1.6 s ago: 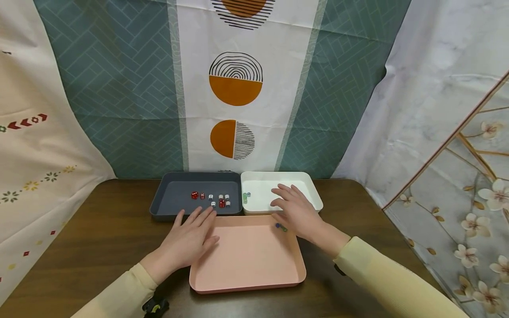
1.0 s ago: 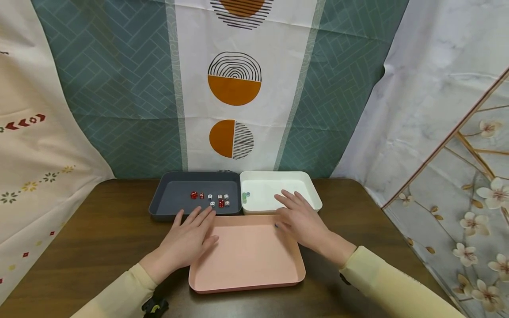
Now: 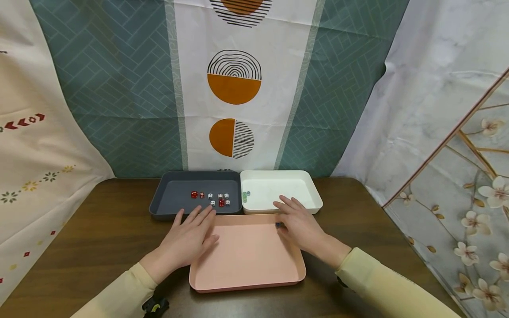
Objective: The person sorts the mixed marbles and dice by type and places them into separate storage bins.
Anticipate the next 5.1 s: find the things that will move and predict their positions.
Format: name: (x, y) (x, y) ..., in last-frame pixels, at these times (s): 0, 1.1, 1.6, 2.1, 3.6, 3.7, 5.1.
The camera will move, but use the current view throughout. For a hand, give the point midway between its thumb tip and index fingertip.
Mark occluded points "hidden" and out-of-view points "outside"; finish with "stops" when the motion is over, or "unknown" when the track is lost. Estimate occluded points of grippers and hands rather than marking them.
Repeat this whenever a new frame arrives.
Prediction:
blue glass marble: hidden (278, 225) (278, 220) (275, 210) (258, 195) (257, 196) (248, 198)
right hand: (276, 227) (277, 229) (276, 224) (274, 212) (254, 199) stops

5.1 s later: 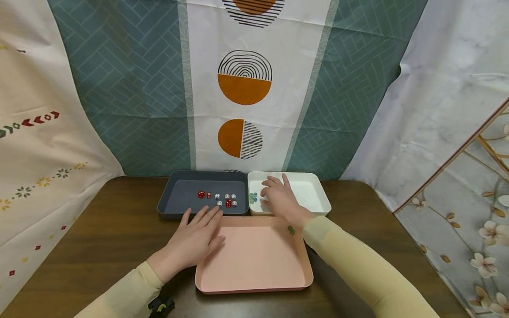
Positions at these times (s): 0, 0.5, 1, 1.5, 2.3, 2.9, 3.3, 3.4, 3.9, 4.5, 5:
right hand: (260, 200) (269, 201) (273, 207) (281, 216) (286, 226) (288, 230) stops

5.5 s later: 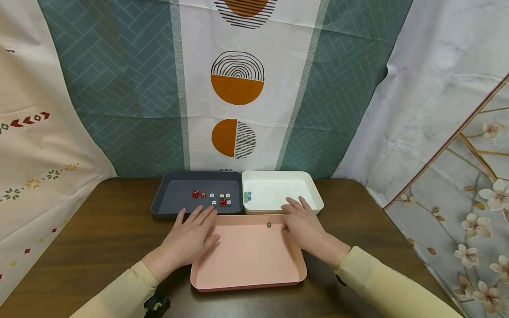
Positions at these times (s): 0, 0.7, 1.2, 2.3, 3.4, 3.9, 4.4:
green glass marble: (285, 228) (283, 210) (271, 201) (258, 196) (251, 195) stops
right hand: (285, 227) (279, 215) (269, 203) (256, 198) (255, 196) (262, 195) (270, 204)

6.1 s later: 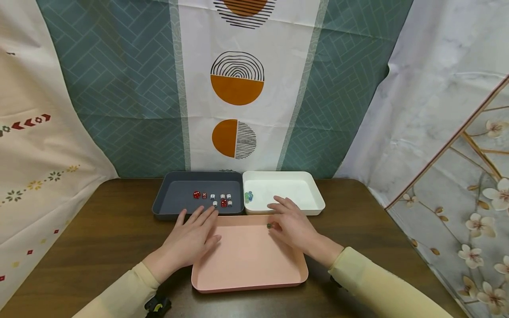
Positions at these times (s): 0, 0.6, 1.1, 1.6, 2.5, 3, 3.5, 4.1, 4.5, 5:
green glass marble: (269, 225) (270, 228) (270, 224) (269, 208) (263, 195) (260, 195) (258, 196) stops
right hand: (267, 228) (268, 230) (268, 226) (268, 211) (262, 197) (259, 197) stops

